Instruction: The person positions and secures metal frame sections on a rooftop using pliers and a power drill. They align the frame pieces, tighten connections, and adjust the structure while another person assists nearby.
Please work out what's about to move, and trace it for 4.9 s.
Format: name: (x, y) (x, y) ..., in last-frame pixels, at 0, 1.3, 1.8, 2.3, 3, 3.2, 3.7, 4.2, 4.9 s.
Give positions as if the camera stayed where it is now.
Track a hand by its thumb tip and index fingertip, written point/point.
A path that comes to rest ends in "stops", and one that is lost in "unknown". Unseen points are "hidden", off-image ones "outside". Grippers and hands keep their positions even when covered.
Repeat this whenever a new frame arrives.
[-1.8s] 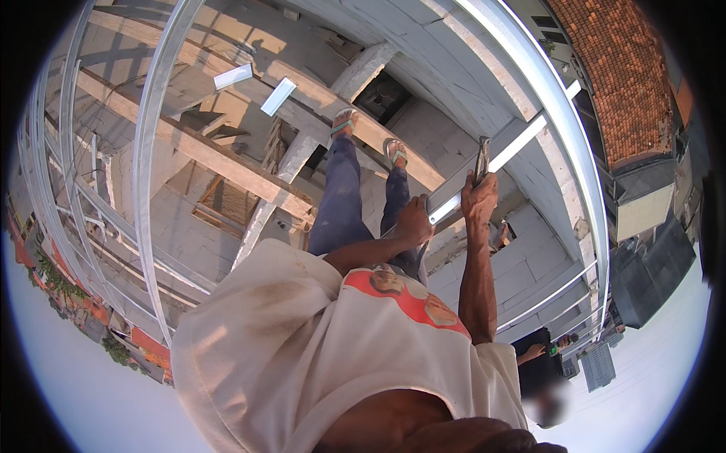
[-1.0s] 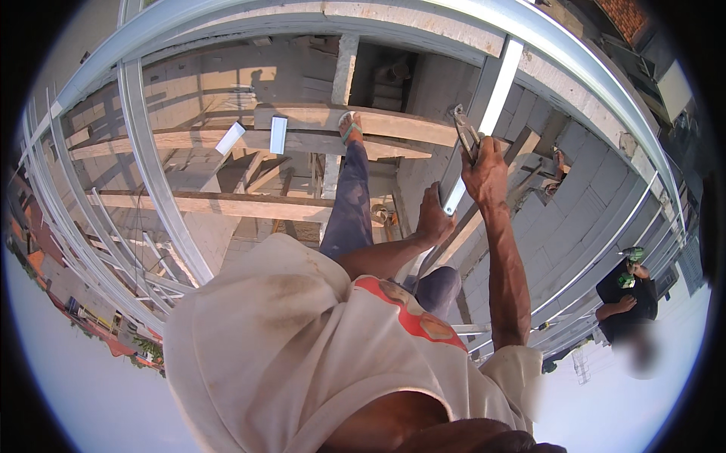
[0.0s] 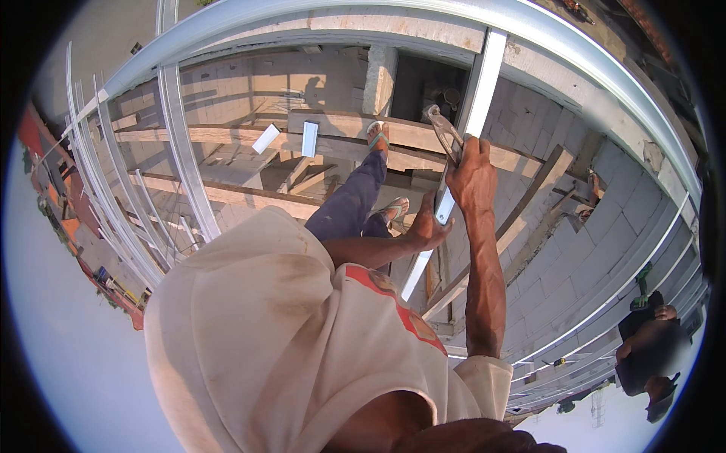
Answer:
metal pincer pliers with black and orange handles: (446, 134) (442, 126) (471, 125) (559, 108) (529, 86) (530, 81) (532, 75) (529, 72) (523, 87)
left hand: (447, 217)/(437, 189) (408, 8)/outside (417, 14)/outside (427, 24)/outside (420, 3)/outside (425, 5)/outside (425, 2)/outside (428, 7)/outside (422, 13)/outside
right hand: (457, 161)/(467, 149) (455, 151)/(462, 140) (464, 145)/(480, 143) (527, 127)/(534, 126) (542, 119)/(522, 101) (547, 104)/(526, 100) (557, 96)/(531, 97) (542, 83)/(532, 105) (518, 101)/(519, 117)

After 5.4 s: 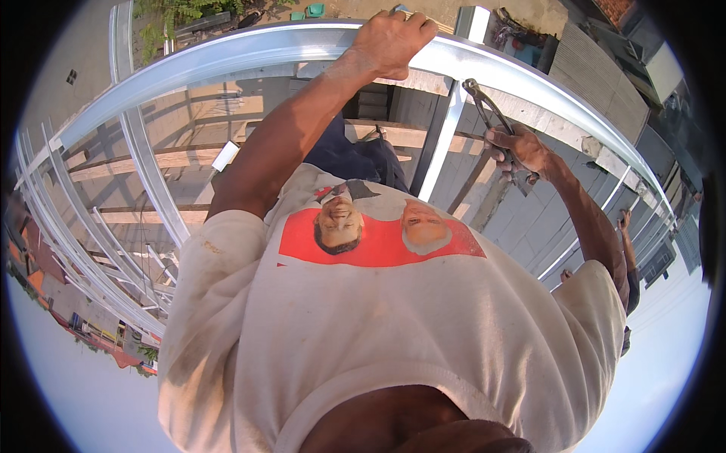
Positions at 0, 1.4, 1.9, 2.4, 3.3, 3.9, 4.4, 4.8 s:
metal pincer pliers with black and orange handles: (491, 117) (474, 115) (482, 121) (478, 117) (456, 113) (472, 121) (447, 134) (486, 98)
left hand: (397, 48)/(424, 29) (389, 48)/(409, 27) (395, 49)/(421, 29) (400, 52)/(424, 30) (391, 49)/(412, 31) (399, 59)/(422, 28) (442, 112)/(445, 112) (470, 81)/(477, 85)
right hand: (490, 131)/(492, 147) (467, 121)/(467, 133) (482, 131)/(473, 130) (481, 133)/(471, 133) (448, 123)/(450, 139) (469, 147)/(459, 129) (442, 155)/(430, 144) (497, 103)/(508, 99)

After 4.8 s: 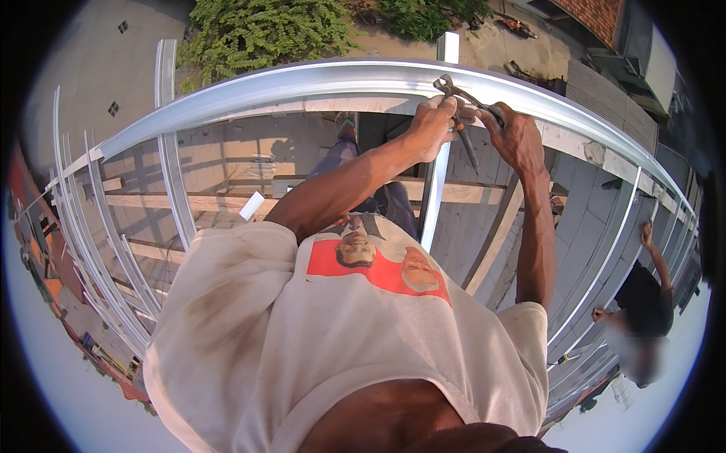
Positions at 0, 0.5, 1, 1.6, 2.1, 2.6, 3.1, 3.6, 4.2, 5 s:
metal pincer pliers with black and orange handles: (471, 113) (474, 97) (476, 95) (473, 88) (476, 82) (482, 56) (479, 78) (492, 87) (491, 90) (497, 65)
left hand: (454, 100)/(462, 105) (456, 83)/(469, 89) (457, 83)/(470, 85) (461, 78)/(474, 86) (377, 97)/(382, 63) (383, 99)/(382, 70) (380, 94)/(394, 61) (387, 94)/(399, 62) (384, 92)/(394, 66) (392, 96)/(400, 72)
right hand: (480, 112)/(491, 110) (483, 97)/(495, 93) (491, 98)/(495, 89) (503, 106)/(497, 78) (512, 95)/(506, 80) (530, 47)/(500, 36) (511, 89)/(509, 83) (521, 105)/(517, 88) (523, 110)/(516, 87) (545, 55)/(515, 43)

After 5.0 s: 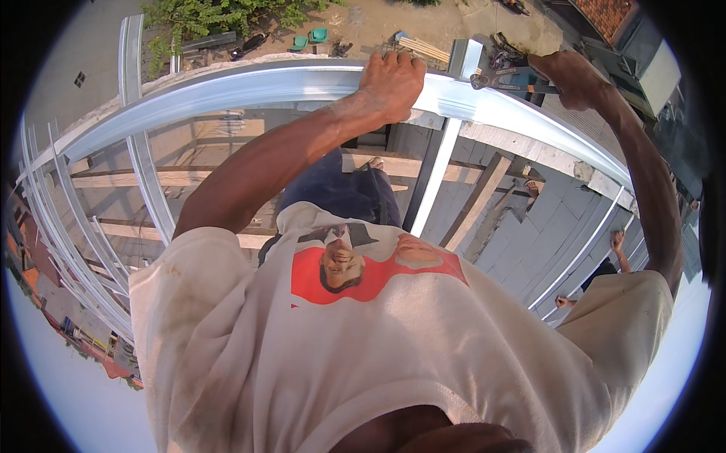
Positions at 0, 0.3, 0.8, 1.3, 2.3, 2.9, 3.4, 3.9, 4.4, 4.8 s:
metal pincer pliers with black and orange handles: (514, 79) (509, 100) (507, 104) (511, 111) (524, 92) (514, 107) (488, 97) (489, 100) (492, 81) (493, 80)
right hand: (567, 83)/(540, 63) (551, 109)/(538, 91) (535, 128)/(531, 108) (533, 135)/(534, 113) (569, 93)/(546, 73) (539, 133)/(536, 109) (513, 121)/(514, 101) (515, 121)/(514, 110) (532, 82)/(521, 75) (532, 96)/(523, 81)

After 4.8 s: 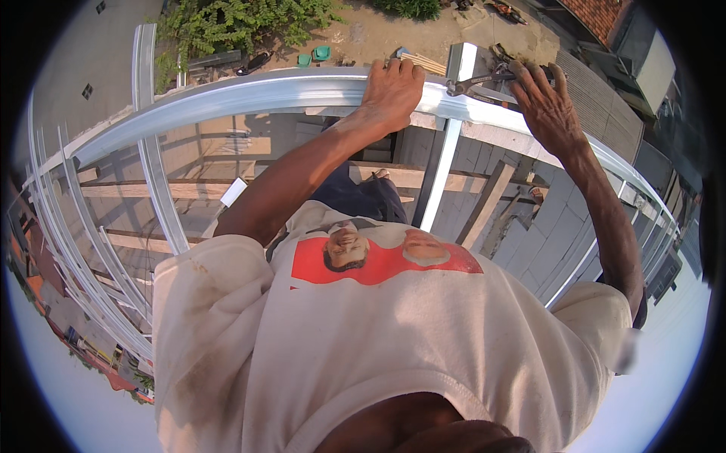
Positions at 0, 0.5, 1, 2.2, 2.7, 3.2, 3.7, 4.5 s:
metal pincer pliers with black and orange handles: (490, 82) (500, 97) (515, 88) hidden (467, 188) (464, 189) (460, 192) (465, 184)
left hand: (399, 101)/(412, 76) (399, 97)/(411, 71) (414, 97)/(417, 76) (251, 85)/(227, 65) (260, 65)/(235, 59) (260, 61)/(235, 54) (247, 61)/(227, 54) (252, 70)/(228, 62)
right hand: (528, 94)/(518, 81) (529, 108)/(524, 95) (538, 102)/(530, 75) (452, 203)/(465, 195) (440, 189)/(455, 179) (436, 192)/(449, 190) (430, 197)/(444, 187) (438, 194)/(454, 181)

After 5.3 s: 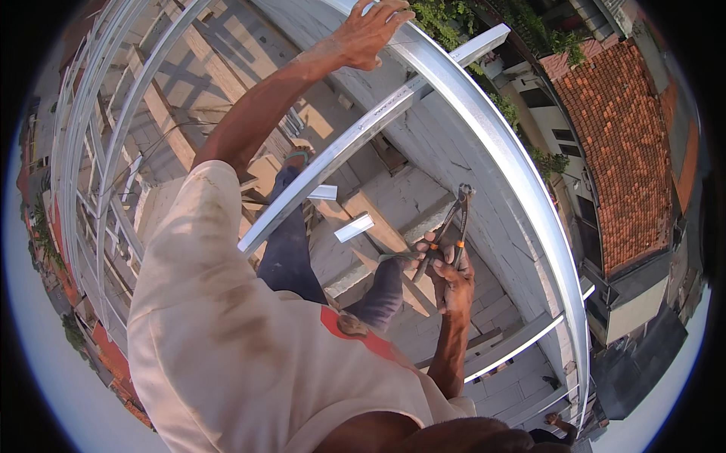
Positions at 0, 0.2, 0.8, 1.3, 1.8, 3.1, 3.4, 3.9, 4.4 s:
metal pincer pliers with black and orange handles: (449, 228) (423, 156) (422, 110) (421, 108) (419, 98) (432, 107) (440, 111) (421, 118) (434, 106)
left hand: (390, 59)/(411, 18) (386, 44)/(408, 10) (399, 43)/(417, 14) (397, 39)/(413, 15) (402, 33)/(409, 19) (411, 31)/(420, 18) stops
right hand: (440, 263)/(443, 241) (423, 194)/(420, 177) (436, 137)/(439, 130) (439, 135)/(441, 127) (440, 119)/(438, 114) (428, 107)/(417, 124) (444, 105)/(426, 127) (406, 126)/(408, 142) (436, 101)/(418, 122)

